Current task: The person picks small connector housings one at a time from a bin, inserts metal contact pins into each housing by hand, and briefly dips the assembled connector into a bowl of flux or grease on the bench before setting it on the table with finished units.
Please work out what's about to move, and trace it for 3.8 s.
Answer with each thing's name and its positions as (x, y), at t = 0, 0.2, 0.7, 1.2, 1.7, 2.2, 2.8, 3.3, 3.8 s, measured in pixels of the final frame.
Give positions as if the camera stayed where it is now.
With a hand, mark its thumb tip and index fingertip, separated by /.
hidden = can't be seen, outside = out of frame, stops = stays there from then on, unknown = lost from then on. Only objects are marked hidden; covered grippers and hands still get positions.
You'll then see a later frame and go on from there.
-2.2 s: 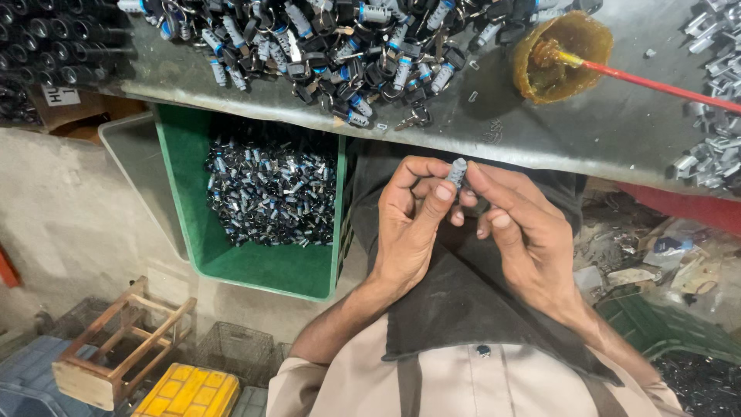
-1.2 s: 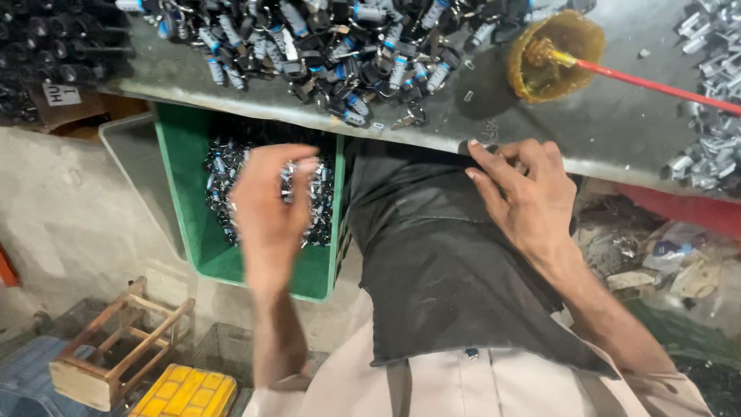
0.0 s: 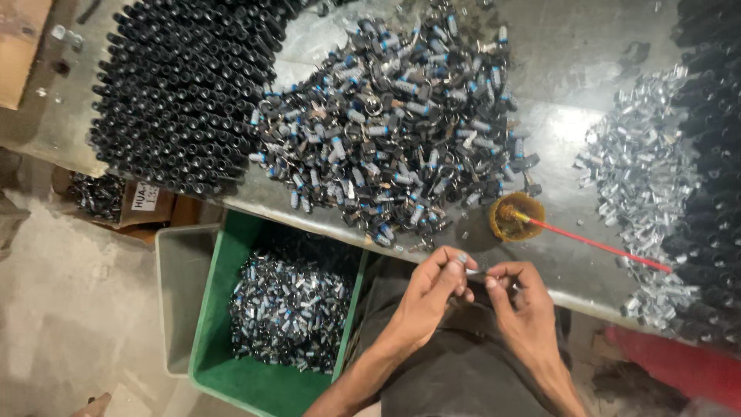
red-handled grease brush: (591, 242) (591, 242) (591, 242) (600, 250) (614, 264) (601, 253) stops
grey lock cylinder with keys: (461, 262) (464, 271) (471, 284) (480, 258) (495, 241) hidden hidden hidden hidden
left hand: (455, 262)/(470, 269) (461, 279)/(474, 267) (461, 295)/(472, 284) (466, 266)/(474, 260) (473, 248)/(488, 245) (355, 307)/(363, 296) (424, 279)/(423, 267) (489, 294)/(491, 289) (458, 256)/(455, 250)
right hand: (490, 280)/(493, 272) (495, 286)/(503, 283) (481, 296)/(488, 293) (593, 252)/(608, 247) (626, 266)/(627, 267) (505, 295)/(502, 270) (508, 302)/(508, 273) (503, 303)/(509, 295) (477, 279)/(484, 274)

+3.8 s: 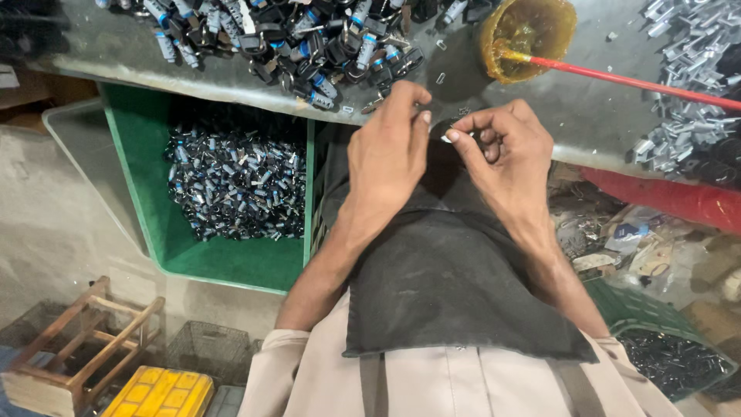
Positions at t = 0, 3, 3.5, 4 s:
left hand: (430, 109)/(426, 100) (448, 99)/(466, 92) (529, 111)/(538, 54) (503, 109)/(509, 81)

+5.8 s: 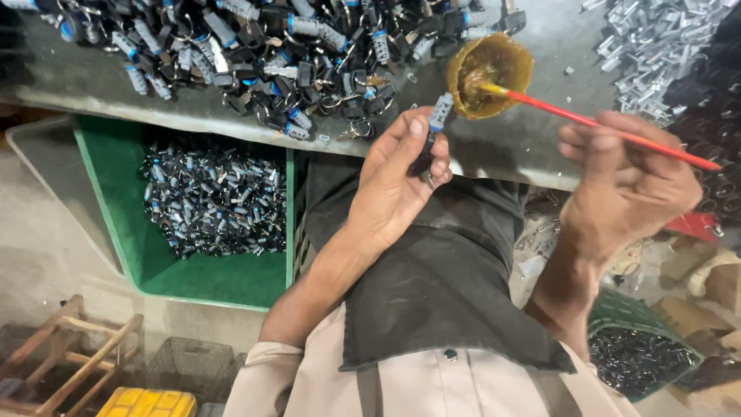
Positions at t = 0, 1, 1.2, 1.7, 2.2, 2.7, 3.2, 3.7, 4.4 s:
red-handled grease brush: (597, 125) (576, 113) (576, 113) (576, 113) (576, 113) (576, 113) (576, 113) (598, 135) (559, 119)
grey lock cylinder with keys: hidden hidden hidden (364, 102) (295, 173) (403, 181) (425, 179) (442, 111) hidden
left hand: (414, 125)/(433, 117) (278, 213)/(277, 198) (340, 133)/(323, 136) (368, 116)/(344, 113) (314, 171)/(304, 152) (393, 195)/(405, 174) (404, 196)/(416, 172) (413, 126)/(437, 120) (302, 189)/(304, 171)
right hand: (610, 125)/(607, 123) (468, 187)/(469, 147) (474, 180)/(470, 158) (468, 191)/(474, 190) (451, 191)/(461, 183) (416, 194)/(427, 185) (515, 157)/(555, 125) (636, 146)/(631, 141) (415, 177)/(416, 143)

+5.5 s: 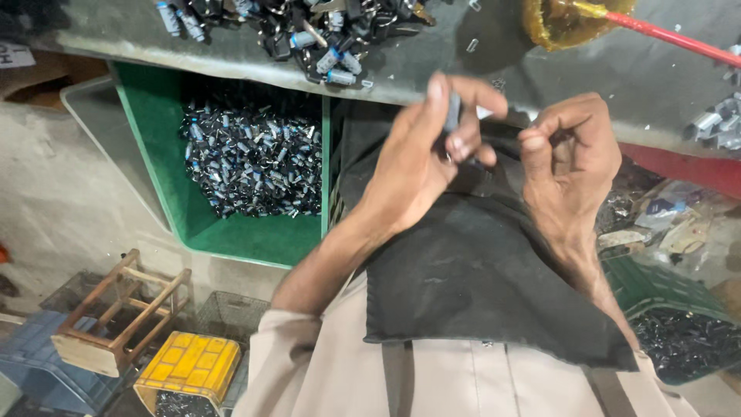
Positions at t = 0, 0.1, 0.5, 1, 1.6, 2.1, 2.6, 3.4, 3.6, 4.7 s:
red-handled grease brush: (677, 39) (677, 39) (677, 39) (677, 39) (696, 47) (719, 55) (686, 32) stops
grey lock cylinder with keys: (452, 114) (446, 140) (465, 133) (472, 135) (509, 86) (522, 43) hidden hidden hidden hidden
grey lock cylinder with keys: hidden hidden hidden hidden hidden hidden hidden (344, 31) (375, 45) (483, 133)
left hand: (436, 85)/(490, 119) (438, 102)/(493, 136) (453, 145)/(470, 121) (459, 149)/(478, 130) (481, 108)/(491, 96) (484, 60)/(515, 51) (278, 163)/(264, 155) (367, 34)/(347, 25) (364, 33)/(404, 50) (469, 137)/(490, 129)
right hand: (526, 125)/(543, 133) (537, 132)/(548, 138) (484, 146)/(497, 140) (488, 148)/(502, 145) (695, 75)/(718, 54) outside/(735, 64) (454, 130)/(452, 90) (489, 122)/(507, 120) (508, 121)/(524, 125) (493, 145)/(510, 140)

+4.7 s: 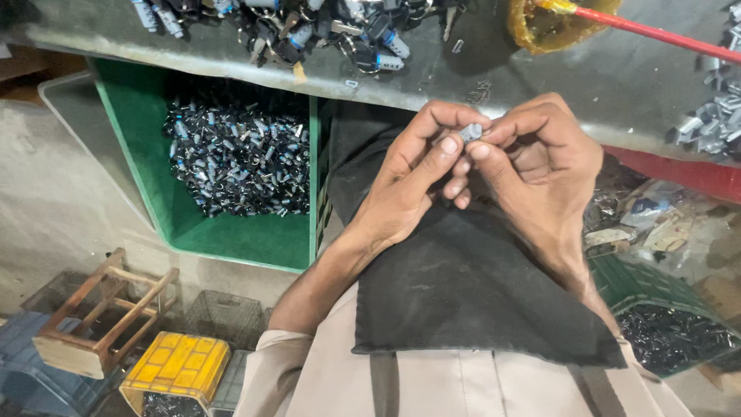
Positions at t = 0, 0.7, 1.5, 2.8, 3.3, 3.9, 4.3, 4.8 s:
red-handled grease brush: (660, 35) (707, 52) (666, 58) (666, 58) (666, 58) (670, 68) (692, 75) (681, 52)
grey lock cylinder with keys: (469, 134) (484, 84) hidden hidden hidden hidden hidden hidden
grey lock cylinder with keys: (388, 63) (388, 63) (388, 63) (452, 125) (471, 127) (487, 85) (504, 45) (442, 94)
left hand: (455, 139)/(476, 131) (460, 97)/(480, 75) (328, 171)/(344, 154) (445, 140)/(456, 117) (459, 144)/(471, 121) (460, 99)/(478, 80) (472, 60)/(501, 50) (410, 110)/(447, 83)
right hand: (479, 147)/(496, 142) (687, 69)/(700, 43) (520, 125)/(524, 98) (569, 110)/(569, 119) (483, 140)/(497, 134) (664, 82)/(702, 64) (733, 94)/(730, 90) (702, 72)/(693, 53)

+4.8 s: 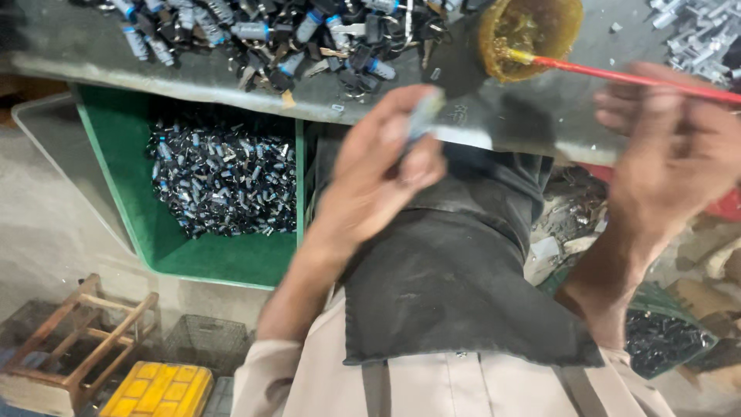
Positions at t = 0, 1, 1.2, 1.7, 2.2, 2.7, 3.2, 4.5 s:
red-handled grease brush: (631, 78) (617, 78) (617, 78) (617, 78) (617, 78) (628, 87) (645, 94) (627, 77)
grey lock cylinder with keys: (381, 70) (354, 67) (326, 77) (442, 143) (442, 149) (465, 103) (477, 76) hidden
grey lock cylinder with keys: hidden hidden (358, 58) (358, 58) (358, 58) (358, 58) (358, 58) (367, 71)
left hand: (394, 131)/(427, 106) (364, 71)/(355, 53) (329, 92)/(319, 56) (433, 156)/(446, 132) (431, 158)/(452, 136) (440, 112)/(452, 102) (445, 85)/(470, 76) (376, 77)/(366, 57)
right hand: (650, 95)/(642, 79) (503, 163)/(515, 165) (470, 154)/(482, 148) (453, 156)/(469, 155) (453, 162)/(469, 161) (615, 106)/(639, 82) (680, 108)/(670, 108) (445, 153)/(440, 121)

